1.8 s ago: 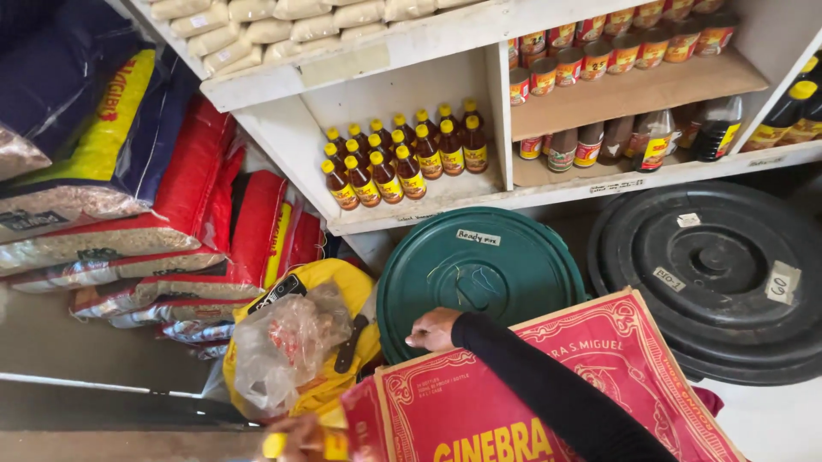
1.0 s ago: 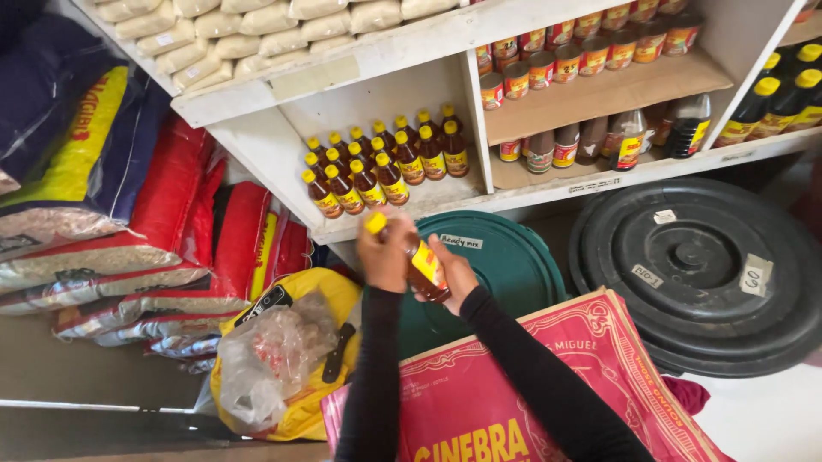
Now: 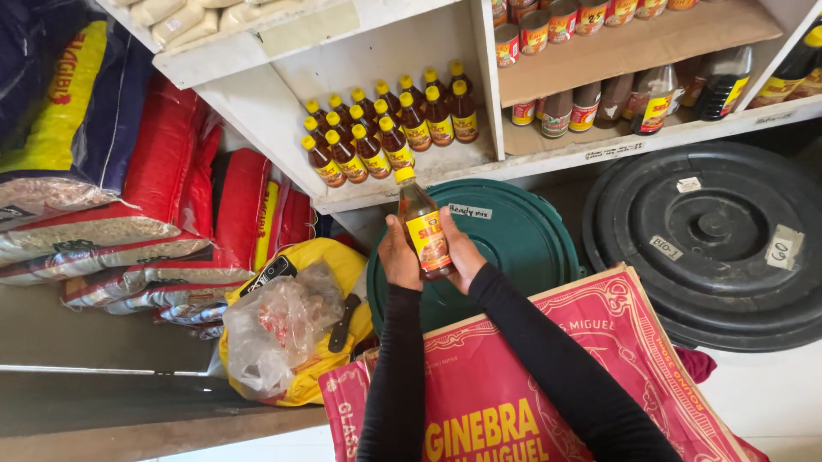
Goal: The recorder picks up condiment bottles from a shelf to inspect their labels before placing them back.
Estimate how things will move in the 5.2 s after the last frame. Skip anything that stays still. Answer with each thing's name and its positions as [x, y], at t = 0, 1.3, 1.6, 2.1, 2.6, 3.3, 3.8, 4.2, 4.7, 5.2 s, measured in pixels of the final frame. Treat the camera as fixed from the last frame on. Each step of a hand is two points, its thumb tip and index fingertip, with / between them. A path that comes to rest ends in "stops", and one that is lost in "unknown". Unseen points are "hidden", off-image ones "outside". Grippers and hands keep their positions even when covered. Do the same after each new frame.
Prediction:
yellow-capped brown sauce bottle: [425, 228] [448, 209] [450, 208] [449, 211] [448, 210] [441, 214] [458, 240] [465, 233] [451, 232] [420, 162]
left hand: [390, 218]/[415, 213] [427, 233]/[424, 211] [426, 232]/[425, 211] [424, 232]/[425, 210] [423, 231]/[424, 211] [435, 235]/[425, 218] [426, 234]/[463, 247] [469, 255]/[462, 249] [462, 254]/[452, 224] [436, 166]/[411, 162]
right hand: [445, 211]/[417, 226] [457, 206]/[433, 210] [461, 205]/[438, 204] [457, 206]/[443, 196] [455, 207]/[443, 196] [440, 209]/[440, 198] [473, 193]/[460, 198] [480, 189]/[470, 200] [431, 219]/[430, 202] [437, 163]/[436, 166]

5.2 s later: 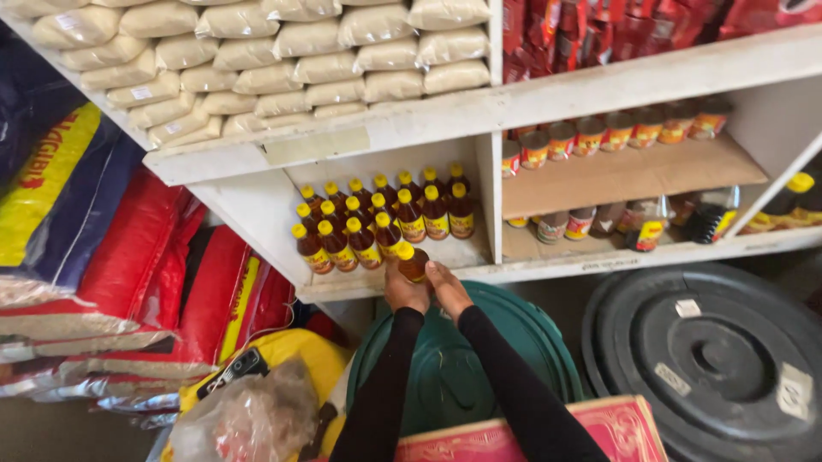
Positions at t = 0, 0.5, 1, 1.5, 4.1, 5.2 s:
yellow-capped brown sauce bottle: [412, 263] [417, 250] [419, 247] [408, 249] stops
red Ginebra cardboard box: [527, 440] [527, 440] [527, 440] [527, 440] outside outside
left hand: [429, 266]/[402, 259] [425, 266]/[405, 256] [423, 271]/[419, 257] [373, 319]/[366, 311] unknown
right hand: [430, 263]/[428, 262] [441, 241]/[426, 244] [438, 242]/[420, 246] [411, 265]/[414, 264] outside [414, 393]/[389, 406]

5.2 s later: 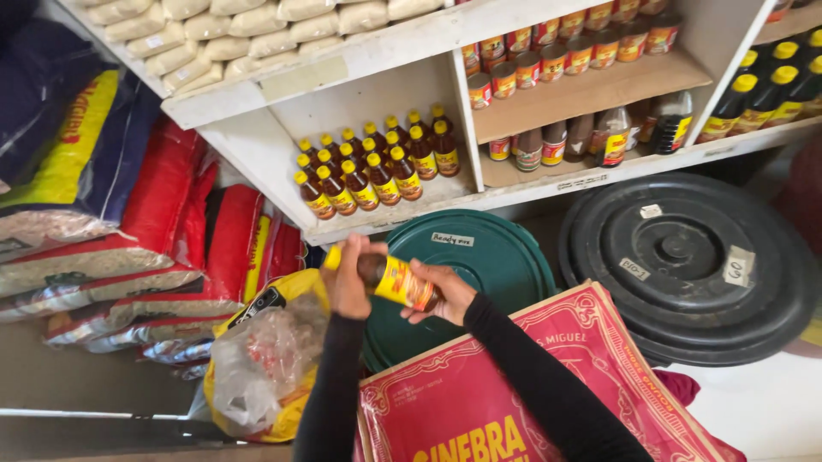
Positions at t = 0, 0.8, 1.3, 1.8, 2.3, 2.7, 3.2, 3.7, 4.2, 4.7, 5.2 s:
yellow-capped brown sauce bottle: [389, 278] [414, 269] [438, 242] [444, 239] [442, 241] [437, 239] [425, 241] [428, 246] [424, 266] [428, 247] [427, 176]
left hand: [353, 241]/[363, 243] [375, 245]/[400, 244] [423, 254]/[430, 237] [433, 272]/[427, 234] [424, 284]/[426, 239] [412, 253]/[424, 234] [425, 256]/[414, 235] [448, 272]/[419, 244] [419, 258]/[406, 241] [410, 218]/[403, 213] [425, 164]/[411, 160]
right hand: [416, 265]/[397, 282] [433, 249]/[411, 275] [459, 238]/[430, 243] [459, 236]/[429, 244] [461, 235]/[426, 244] [461, 237]/[429, 242] [447, 240]/[427, 241] [451, 236]/[432, 241] [443, 243]/[431, 254] [445, 230]/[435, 236] [470, 179]/[450, 192]

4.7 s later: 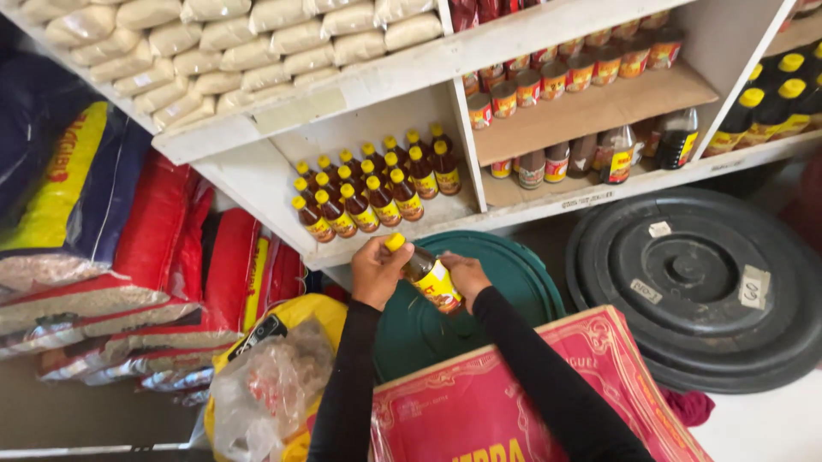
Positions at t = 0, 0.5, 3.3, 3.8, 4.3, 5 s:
yellow-capped brown sauce bottle: [429, 276] [426, 195] [424, 208] stops
red Ginebra cardboard box: [520, 404] [520, 404] [519, 414] [510, 419] [512, 439] outside
left hand: [409, 246]/[402, 241] [423, 186]/[409, 182] unknown
right hand: [445, 254]/[435, 261] [469, 199]/[449, 212] [545, 321]/[566, 322] [538, 321]/[555, 325] [495, 340]/[516, 344] [446, 299]/[432, 313]

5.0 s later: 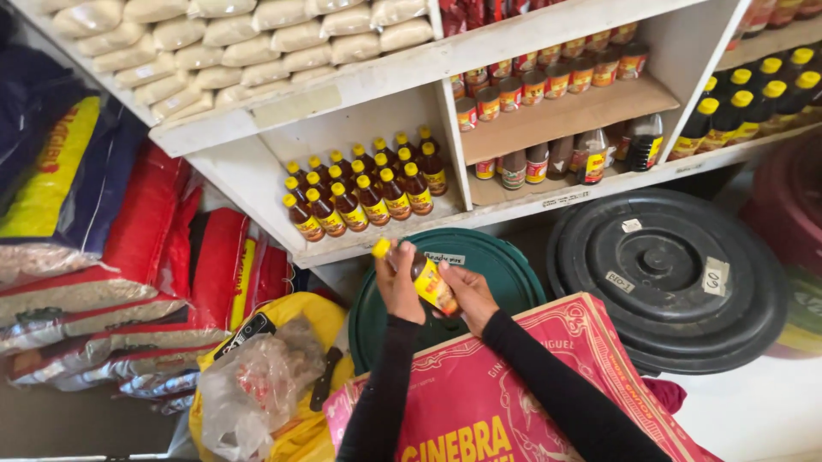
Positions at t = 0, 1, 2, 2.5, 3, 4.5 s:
yellow-capped brown sauce bottle: [424, 280] [432, 273] [436, 274] [433, 273] [438, 280] [442, 188]
left hand: [407, 250]/[408, 248] [411, 269]/[417, 249] [409, 274]/[417, 255] [408, 274]/[411, 258] [417, 262]/[411, 253] [451, 183]/[432, 165]
right hand: [441, 266]/[428, 281] [452, 262]/[431, 278] [456, 263]/[436, 271] [456, 263]/[440, 269] [455, 261]/[443, 269] [447, 216]/[445, 201]

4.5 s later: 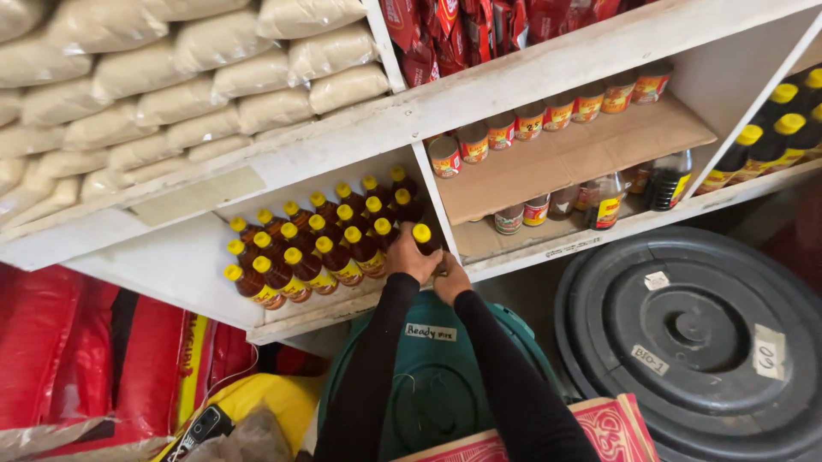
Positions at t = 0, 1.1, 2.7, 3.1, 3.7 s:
red Ginebra cardboard box: [559, 440] [559, 440] outside outside outside
right hand: [438, 274]/[435, 254] [429, 302]/[435, 291] [589, 395]/[566, 411] [595, 392]/[574, 410] [578, 391]/[576, 384]

